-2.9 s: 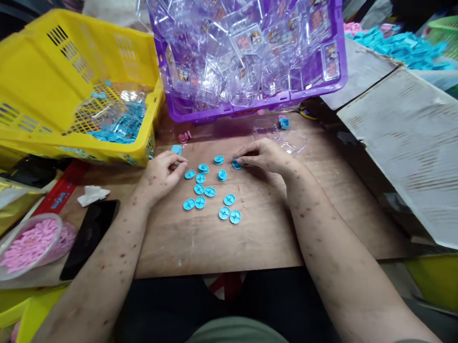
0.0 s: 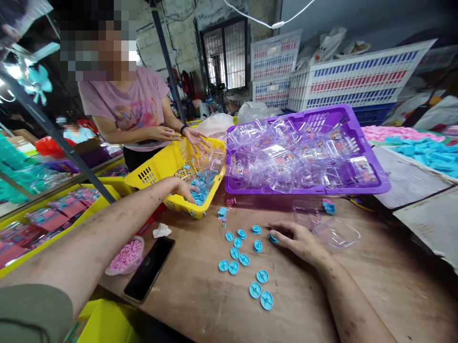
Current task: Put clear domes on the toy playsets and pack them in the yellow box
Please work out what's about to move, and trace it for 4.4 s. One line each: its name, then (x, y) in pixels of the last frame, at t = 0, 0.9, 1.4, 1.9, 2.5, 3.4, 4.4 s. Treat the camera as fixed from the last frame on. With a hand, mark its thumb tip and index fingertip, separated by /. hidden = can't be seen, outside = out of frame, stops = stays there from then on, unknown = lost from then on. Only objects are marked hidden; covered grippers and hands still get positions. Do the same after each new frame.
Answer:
handful of blue plastic toy discs: (192, 193) (216, 234) (216, 243) (210, 236) hidden hidden hidden
blue round toy piece: (258, 247) (258, 247) (258, 247) (242, 248) hidden hidden hidden
left hand: (194, 208)/(198, 195) (220, 239)/(219, 236) (224, 242)/(228, 240) (215, 231)/(219, 221) (223, 234)/(228, 230) (230, 242)/(234, 242) (218, 237)/(223, 232)
right hand: (270, 232)/(266, 227) (270, 231)/(266, 228) (250, 236)/(247, 229) (229, 254)/(227, 242) (238, 246)/(236, 235) (247, 235)/(242, 229) (239, 251)/(237, 249)

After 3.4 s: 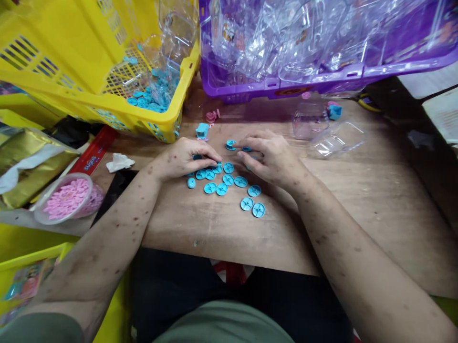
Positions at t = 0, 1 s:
left hand: (217, 164)/(221, 163) (200, 160)/(206, 154)
right hand: (239, 153)/(230, 147) (228, 172)/(224, 170)

